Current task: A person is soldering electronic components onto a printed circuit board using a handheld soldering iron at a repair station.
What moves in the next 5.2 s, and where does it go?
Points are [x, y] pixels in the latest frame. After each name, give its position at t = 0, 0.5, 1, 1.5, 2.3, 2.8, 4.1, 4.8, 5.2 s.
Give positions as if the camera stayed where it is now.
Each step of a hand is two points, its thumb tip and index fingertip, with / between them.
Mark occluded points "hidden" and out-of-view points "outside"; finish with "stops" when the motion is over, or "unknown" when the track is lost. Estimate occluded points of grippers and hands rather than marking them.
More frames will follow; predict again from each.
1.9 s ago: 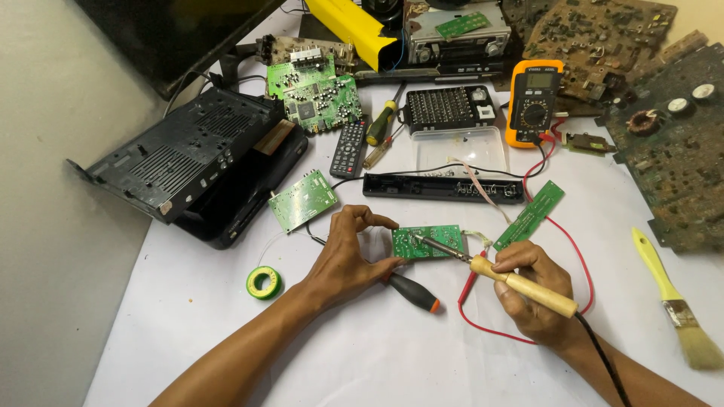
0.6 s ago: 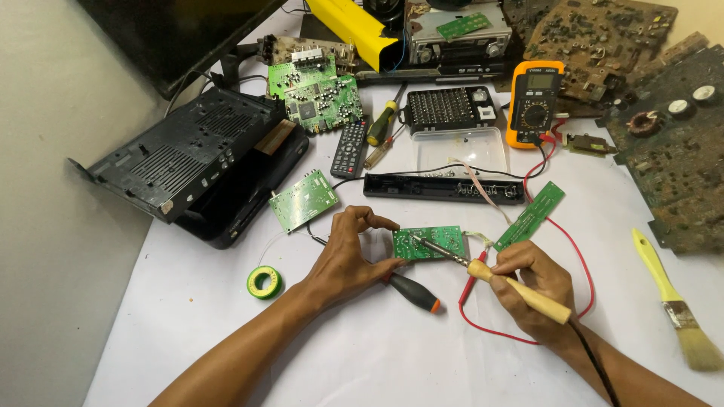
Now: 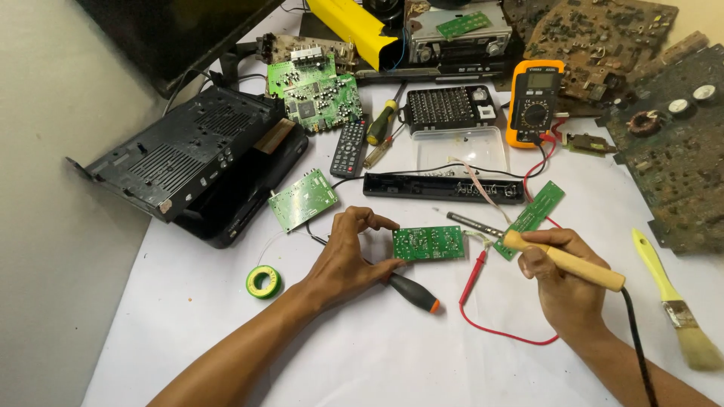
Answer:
wooden-handled soldering iron: [529, 246] [506, 258] stops
right hand: [532, 250]/[527, 241] [508, 253]/[511, 256] [504, 254]/[507, 257] stops

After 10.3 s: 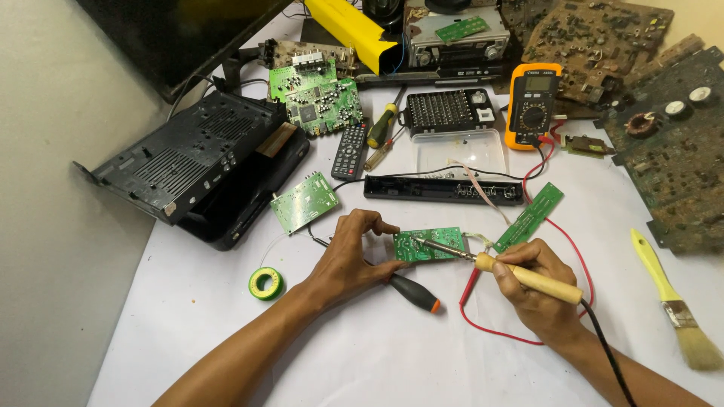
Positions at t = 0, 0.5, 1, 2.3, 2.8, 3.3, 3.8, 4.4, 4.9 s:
wooden-handled soldering iron: [499, 268] [534, 239] [591, 225] [613, 208] [518, 247] [505, 247] [498, 274] stops
small dark green circuit board: [429, 245] [429, 244] [437, 240] [467, 273] [432, 241] [425, 251] stops
left hand: [401, 268]/[384, 228] [402, 266]/[396, 227] [407, 270]/[367, 237] [426, 313]/[370, 266] [407, 262]/[369, 227] [381, 249]/[375, 228] [381, 248]/[375, 229] [375, 246]/[376, 229] [372, 245]/[376, 229]
right hand: [499, 265]/[504, 263] [551, 233]/[553, 243] [613, 221]/[607, 236] [642, 203]/[634, 229] [533, 257]/[529, 243] [510, 247]/[518, 242] [495, 276]/[506, 268] stops

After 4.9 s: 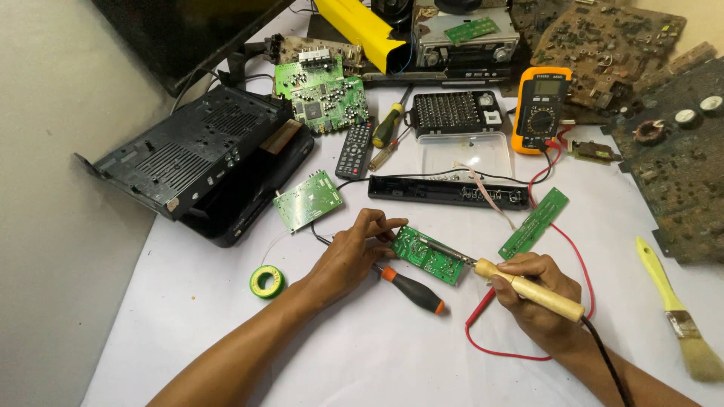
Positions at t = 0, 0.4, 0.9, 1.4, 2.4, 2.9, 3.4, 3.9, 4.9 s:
wooden-handled soldering iron: [499, 275] [499, 275] [504, 265] [506, 253] [507, 247] stops
left hand: [376, 245]/[381, 229] [376, 248]/[381, 230] [379, 248]/[383, 229] [387, 251]/[383, 229] [399, 255]/[387, 227] stops
right hand: [497, 276]/[508, 269] [496, 278]/[508, 269] [503, 263]/[512, 261] [510, 249]/[514, 253] [512, 243]/[511, 244] [512, 245]/[512, 244] [510, 246]/[511, 243] [511, 245]/[511, 245] [517, 240]/[517, 247]

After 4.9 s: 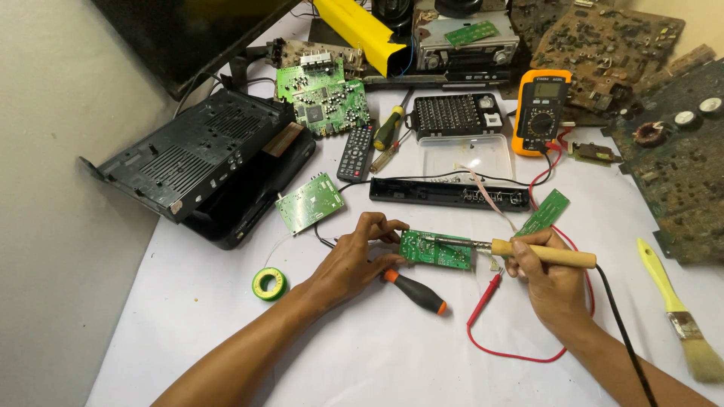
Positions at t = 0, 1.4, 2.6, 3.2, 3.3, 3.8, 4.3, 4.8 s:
wooden-handled soldering iron: [509, 249] [509, 250] [508, 259] [531, 241] [533, 242] [552, 231] stops
left hand: [401, 260]/[385, 230] [401, 260]/[386, 231] [402, 260]/[385, 230] [396, 261]/[400, 227] [394, 261]/[403, 232] [399, 256]/[403, 250] [403, 279]/[407, 270] [393, 260]/[406, 254]
right hand: [517, 242]/[517, 249] [517, 244]/[518, 250] [510, 256]/[516, 256] [550, 235]/[551, 245] [551, 235]/[554, 245] [575, 223]/[572, 241] stops

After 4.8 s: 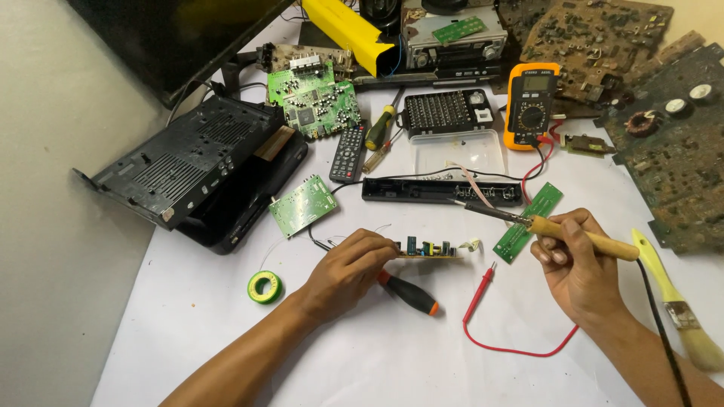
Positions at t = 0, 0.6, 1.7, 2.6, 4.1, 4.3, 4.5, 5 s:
wooden-handled soldering iron: [545, 227] [518, 248] [500, 257] [530, 245] [485, 261] [489, 261] [499, 258] [495, 263]
small dark green circuit board: [424, 251] [428, 246] [428, 245] [431, 248] [412, 235] [410, 234] [414, 237] [414, 240]
left hand: [383, 260]/[396, 254] [398, 257]/[398, 237] [394, 251]/[393, 236] [401, 246]/[420, 243] [368, 244]/[397, 230] [384, 236]/[397, 235] [389, 245]/[398, 238] [389, 243]/[401, 238]
right hand: [567, 219]/[564, 235] [523, 248]/[527, 245] [497, 254]/[507, 249] [544, 249]/[541, 243] [492, 267]/[501, 259] [499, 262]/[507, 257] [511, 257]/[518, 255] [507, 262]/[509, 260]

